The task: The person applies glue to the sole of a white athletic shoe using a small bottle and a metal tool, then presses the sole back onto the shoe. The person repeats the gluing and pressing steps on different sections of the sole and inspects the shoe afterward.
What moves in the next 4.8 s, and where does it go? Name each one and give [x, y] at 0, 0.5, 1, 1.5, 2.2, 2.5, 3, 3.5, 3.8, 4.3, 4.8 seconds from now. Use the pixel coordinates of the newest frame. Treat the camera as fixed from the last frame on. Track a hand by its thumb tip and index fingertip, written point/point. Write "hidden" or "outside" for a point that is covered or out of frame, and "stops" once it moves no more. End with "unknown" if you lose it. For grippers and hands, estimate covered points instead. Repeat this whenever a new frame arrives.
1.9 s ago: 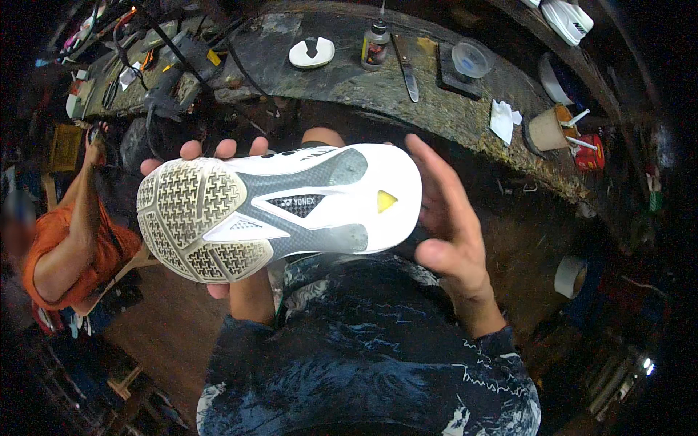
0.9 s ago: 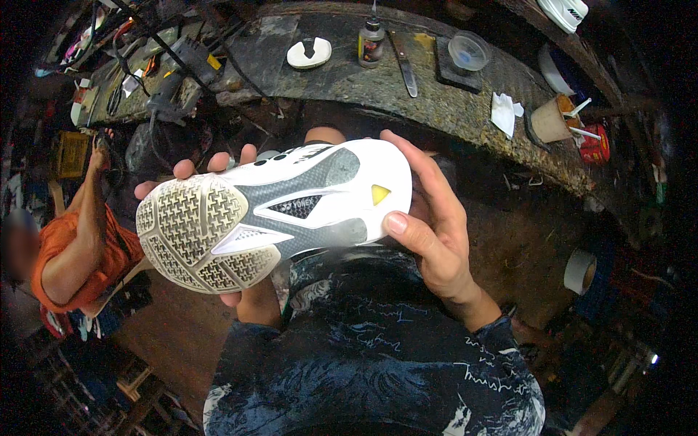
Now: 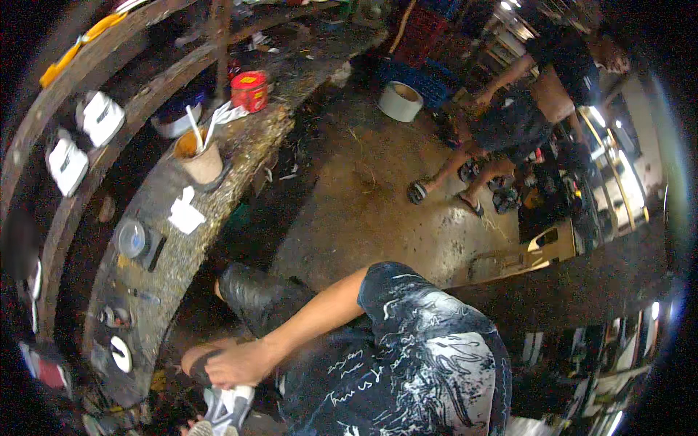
white Yonex athletic shoe: [226, 408] [234, 401] [220, 422] [214, 426] [217, 427] [215, 422] [206, 421] [206, 415] [204, 421] [209, 417] [208, 415]
left hand: [191, 377]/[153, 374] [213, 344]/[163, 334] [201, 409]/[154, 410] outside outside [245, 431]/outside [240, 424]/[168, 424] [244, 417]/[190, 409] [238, 425]/[173, 425] [237, 435]/outside [237, 434]/[177, 435]
right hand: [232, 392]/[224, 384] [229, 387]/[228, 379] [229, 329]/[238, 320] [239, 365]/[222, 360] [226, 383]/[218, 384] [224, 378]/[213, 381] [251, 400]/[247, 401] outside [258, 409]/[253, 409] [249, 238]/[241, 221] [273, 127]/[284, 127]

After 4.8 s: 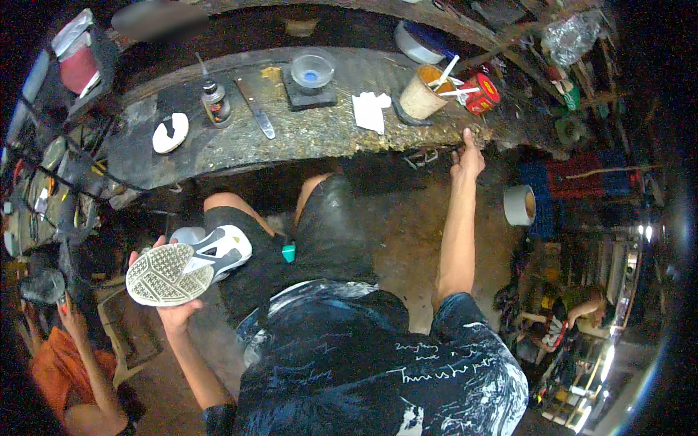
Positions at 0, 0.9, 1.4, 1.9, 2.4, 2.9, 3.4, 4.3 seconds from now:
white Yonex athletic shoe: [190, 266] [185, 258] [179, 259] [209, 230] [258, 207] [270, 251] [243, 264] [168, 215]
left hand: [202, 309]/[133, 249] [220, 291]/[145, 230] [199, 285]/[142, 231] [255, 249]/[173, 202] [198, 239]/[192, 233] [207, 249]/[198, 226] [163, 231]/[180, 208] [151, 282]/[67, 245]
right hand: [462, 132]/[465, 139] [465, 119]/[462, 125] [359, 195]/[377, 178] [270, 237]/[250, 185] [283, 137]/[241, 158] [270, 169]/[224, 204] [287, 193]/[262, 209] [289, 230]/[274, 170]

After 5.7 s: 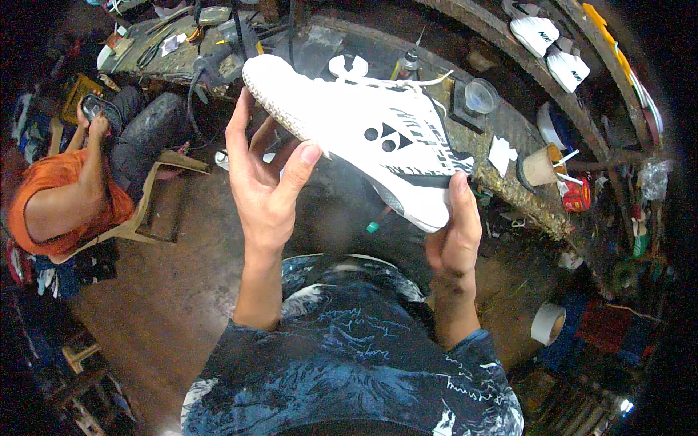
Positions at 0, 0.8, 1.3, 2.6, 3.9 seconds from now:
white Yonex athletic shoe: [358, 133] [359, 141] [363, 127] [344, 140] [370, 138]
left hand: [315, 145]/[248, 92] [393, 219]/[242, 99] [333, 171]/[226, 99] [327, 168]/[238, 99] [291, 122]/[312, 126]
right hand: [458, 172]/[428, 152] [467, 175]/[439, 148] [477, 155]/[434, 140] [467, 159]/[432, 141] [438, 319]/[416, 325]

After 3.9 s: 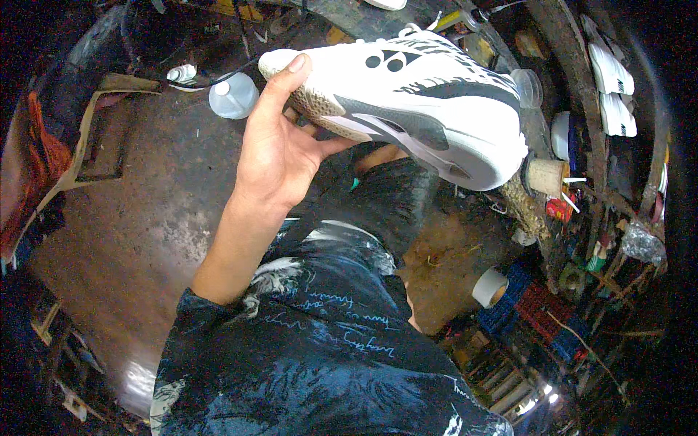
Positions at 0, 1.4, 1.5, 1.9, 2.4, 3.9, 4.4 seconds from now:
white Yonex athletic shoe: [404, 105] [446, 172] [446, 174] [421, 196] [457, 219] [459, 237] [474, 234]
left hand: [293, 57]/[315, 60] [379, 118]/[377, 104] [382, 123]/[384, 110] [368, 155]/[354, 131] [394, 191]/[371, 142] [393, 201]/[366, 165] [422, 220]/[395, 136]
right hand: [404, 285]/[380, 286] [396, 274]/[385, 271] [406, 264]/[399, 265] [447, 277]/[514, 201] [522, 265]/[514, 216] [517, 265]/[500, 230] [528, 308]/[530, 241]

